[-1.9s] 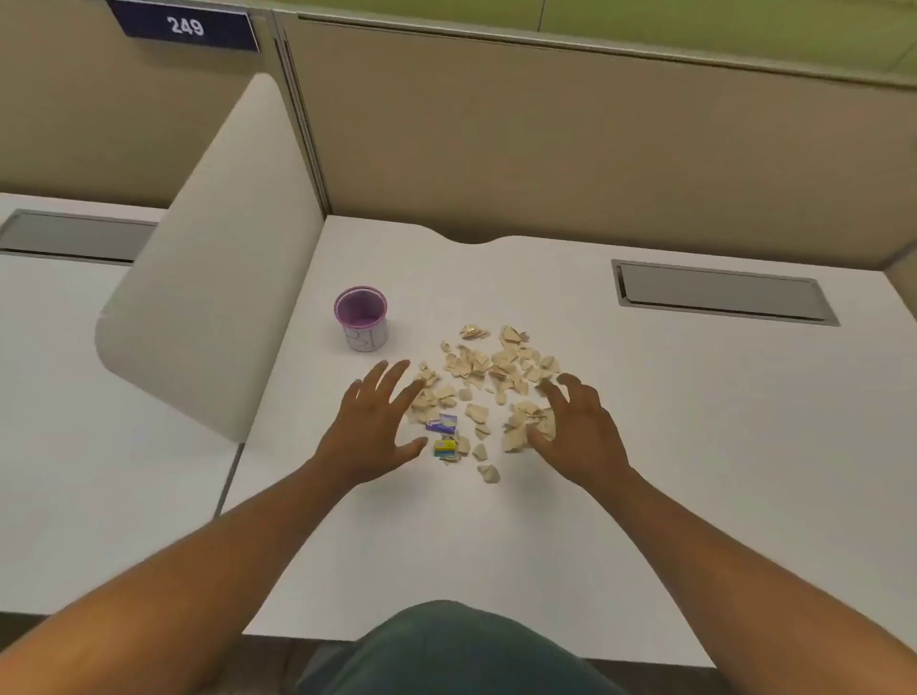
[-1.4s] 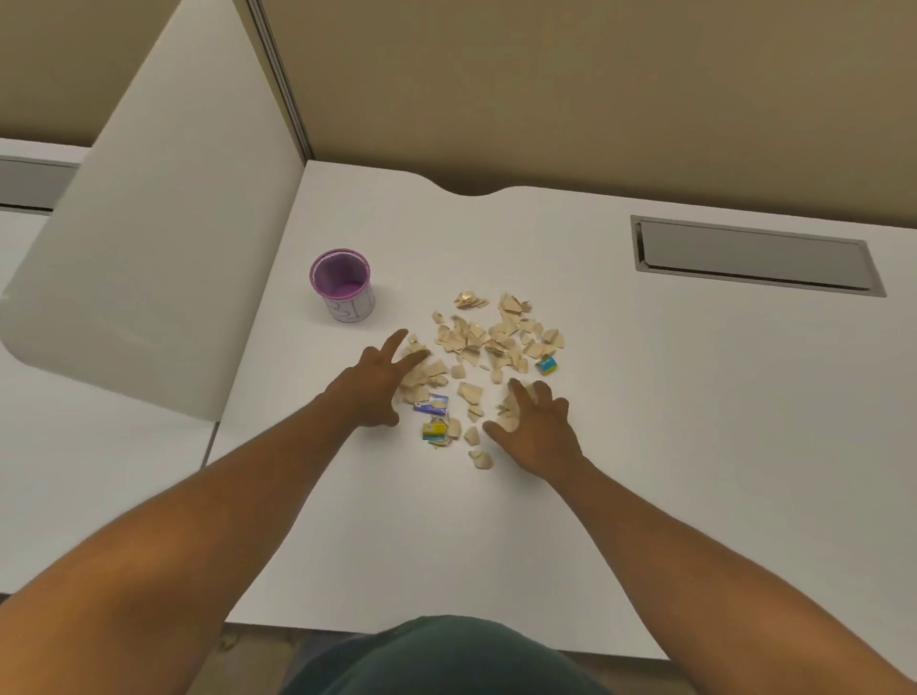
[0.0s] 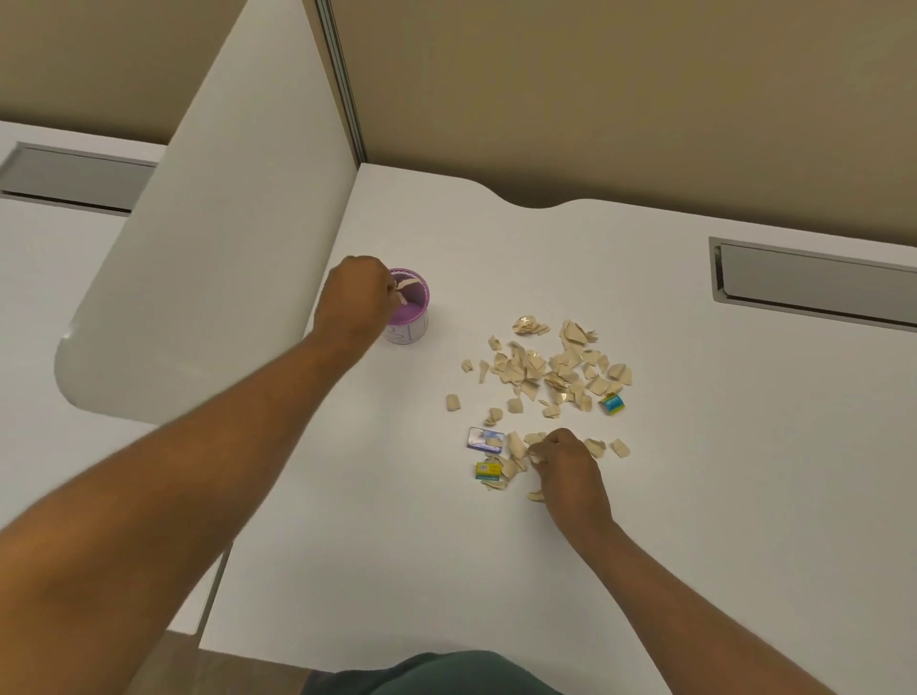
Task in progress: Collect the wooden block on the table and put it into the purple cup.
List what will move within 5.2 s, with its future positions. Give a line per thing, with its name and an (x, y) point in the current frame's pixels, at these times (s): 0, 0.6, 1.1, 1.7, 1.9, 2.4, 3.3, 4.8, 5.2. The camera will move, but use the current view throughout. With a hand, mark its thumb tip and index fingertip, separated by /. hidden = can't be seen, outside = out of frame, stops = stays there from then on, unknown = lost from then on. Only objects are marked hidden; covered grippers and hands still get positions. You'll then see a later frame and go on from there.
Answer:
pale wooden pieces: (537, 394) (540, 391) (399, 303) (517, 391) (517, 391) (534, 389) (529, 416) (390, 307) (391, 307)
left hand: (386, 295)/(381, 301) (401, 297)/(409, 283) (424, 450)/(430, 435) (431, 442)/(441, 429) (447, 427)/(454, 386) (504, 420)/(532, 357) (422, 321)/(429, 319) (433, 461)/(410, 395) (434, 462)/(411, 393)
right hand: (547, 462)/(535, 455) (552, 457)/(539, 448) (414, 307)/(405, 304) (427, 270)/(420, 261) (556, 308)/(550, 301) (513, 422)/(537, 364) (558, 427)/(537, 414) (401, 296)/(385, 296) (385, 297)/(376, 269)

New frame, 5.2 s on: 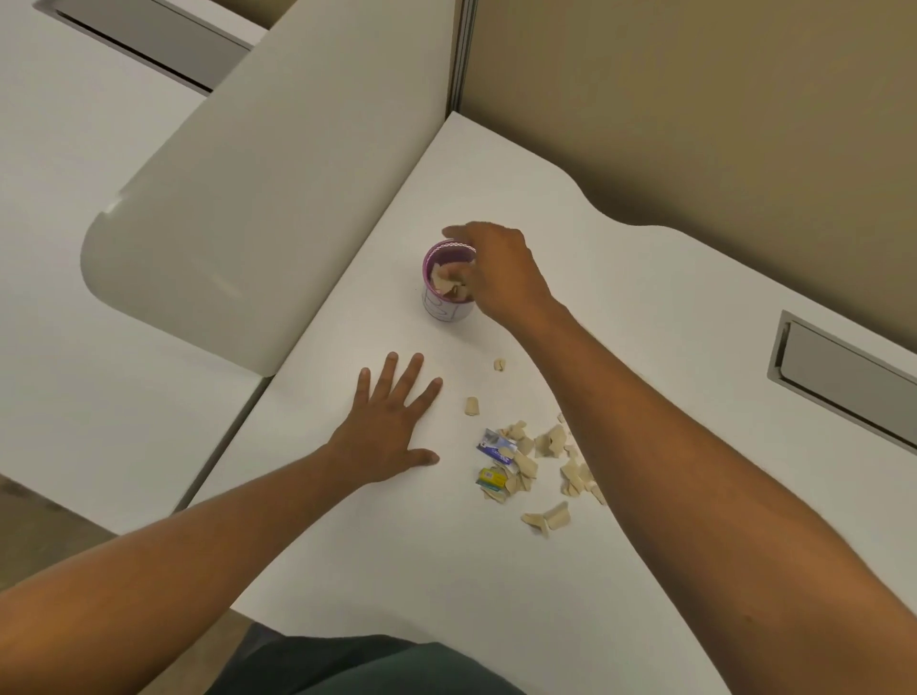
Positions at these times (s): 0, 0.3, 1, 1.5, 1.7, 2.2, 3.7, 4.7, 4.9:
pale wooden pieces: (451, 282) (546, 462) (526, 444) (533, 445) (535, 435) (512, 446) (517, 328) (455, 282) (508, 478)
left hand: (439, 452)/(436, 374) (442, 450)/(437, 374) (470, 424)/(500, 380) (483, 510)/(491, 402) (476, 488)/(499, 389) (471, 442)/(484, 421) (436, 336)/(440, 323) (445, 508)/(409, 382) (448, 508)/(408, 381)
right hand: (449, 269)/(448, 235) (577, 298)/(570, 300) (535, 438)/(542, 398) (520, 509)/(568, 444) (525, 483)/(569, 406) (520, 468)/(517, 425) (529, 339)/(516, 334) (479, 272)/(453, 273) (477, 327)/(456, 324)

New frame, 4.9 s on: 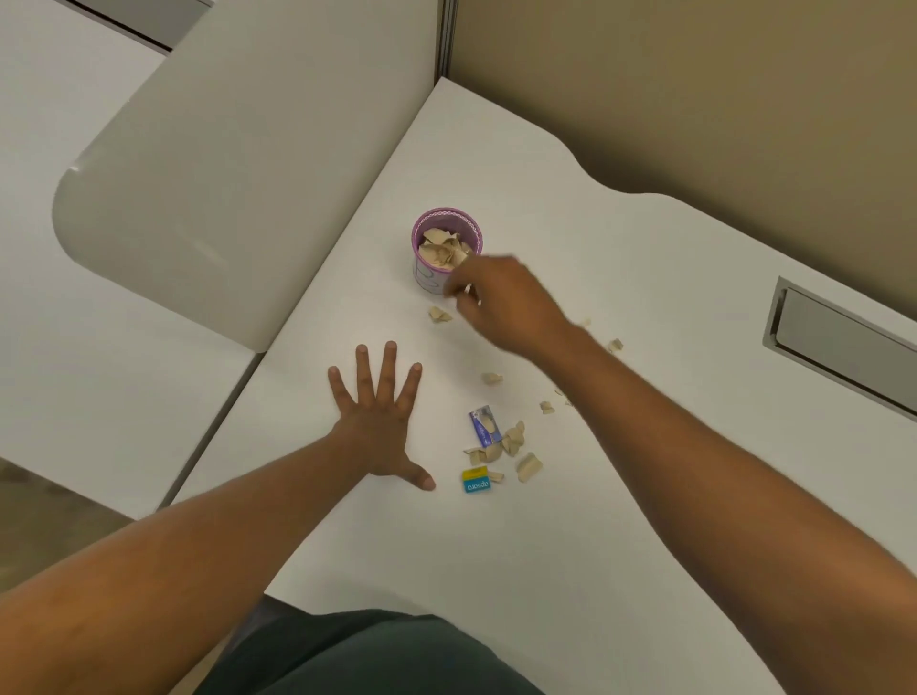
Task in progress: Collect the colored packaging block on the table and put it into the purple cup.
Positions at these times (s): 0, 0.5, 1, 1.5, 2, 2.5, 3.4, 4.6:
pale wooden pieces: (504, 447) (514, 444) (495, 457) (503, 463) (511, 469) (512, 457) (515, 446) (510, 356)
purple and white packet: (486, 426) (486, 426) (486, 426) (487, 423) (483, 411) (496, 400) stops
right hand: (469, 294)/(449, 292) (521, 408)/(508, 390) (467, 459)/(508, 416) (482, 445)/(503, 403) (494, 430)/(521, 386) (509, 465)/(519, 420) (526, 466)/(509, 452) (509, 357)/(498, 347)

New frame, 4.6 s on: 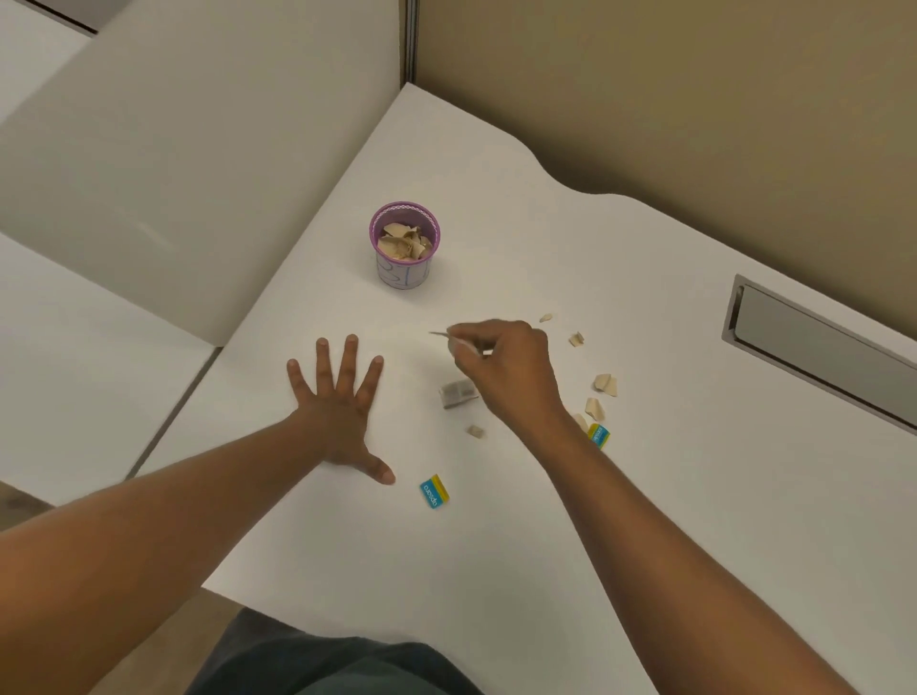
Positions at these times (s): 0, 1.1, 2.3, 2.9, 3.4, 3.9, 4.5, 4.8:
pale wooden pieces: (461, 341) (409, 243) (541, 436) (582, 455) (554, 444) (543, 436) (533, 438) (533, 437)
small blue and yellow packet: (598, 434) (598, 434) (598, 434) (598, 434) (595, 430) (543, 381) stops
right hand: (461, 342)/(452, 333) (501, 306)/(474, 277) (522, 370)/(539, 337) (520, 455)/(509, 442) (594, 443)/(603, 421) (551, 446)/(581, 412) (535, 471)/(581, 408) (516, 467)/(546, 419)

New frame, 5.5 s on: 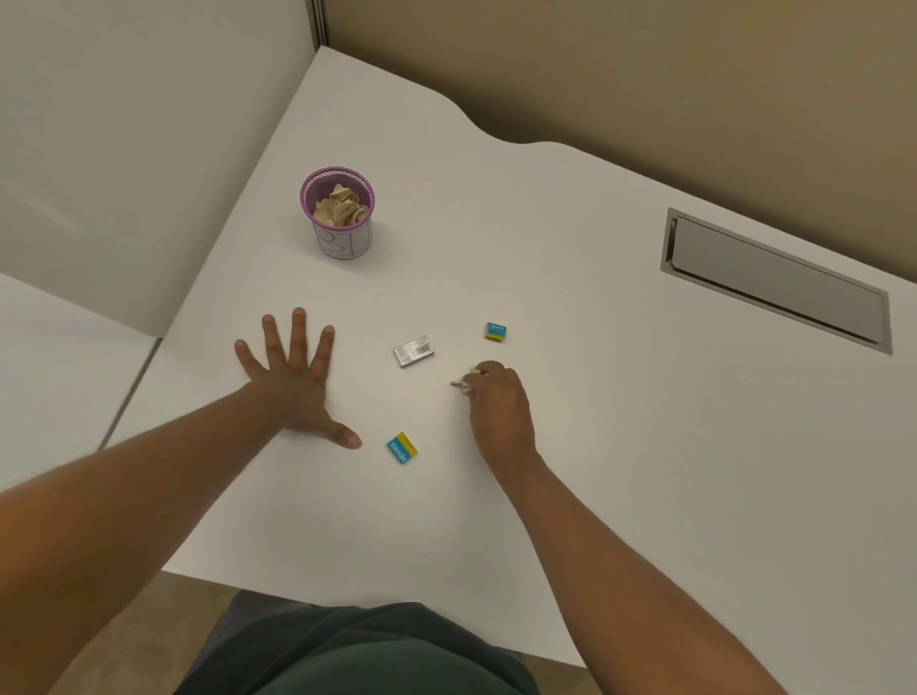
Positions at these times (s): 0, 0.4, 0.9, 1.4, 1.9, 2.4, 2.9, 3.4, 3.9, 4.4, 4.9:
pale wooden pieces: (467, 380) (467, 326) (321, 204) (341, 205) stops
purple and white packet: (413, 351) (413, 351) (413, 351) (413, 351) (413, 351) (413, 351) (413, 351) (413, 351) (413, 351) (416, 347) (411, 329)
blue and yellow packet: (401, 449) (401, 449) (401, 449) (401, 449) (401, 449) (401, 449) (401, 449) (401, 449) (401, 449) (397, 420) (323, 203)
small blue and yellow packet: (496, 331) (496, 331) (496, 331) (496, 331) (496, 331) (475, 341) (344, 185) (325, 197) (325, 197) (325, 197) hidden
left hand: (370, 434)/(315, 320) (367, 433)/(313, 321) (365, 432)/(313, 322) (360, 431)/(320, 321) (478, 344)/(489, 317) (456, 341)/(454, 348) (341, 188)/(336, 178) (309, 213)/(310, 199) (392, 434)/(399, 395) (396, 419)/(408, 407) (328, 205)/(323, 197)
right hand: (482, 389)/(469, 378) (459, 333)/(461, 330) (346, 212)/(342, 211) (488, 274)/(484, 265) (472, 380)/(477, 373) (483, 382)/(476, 388) (475, 378)/(466, 382) (348, 202)/(345, 206) (411, 315)/(408, 296) (415, 360)/(407, 337) (401, 334)/(410, 324)

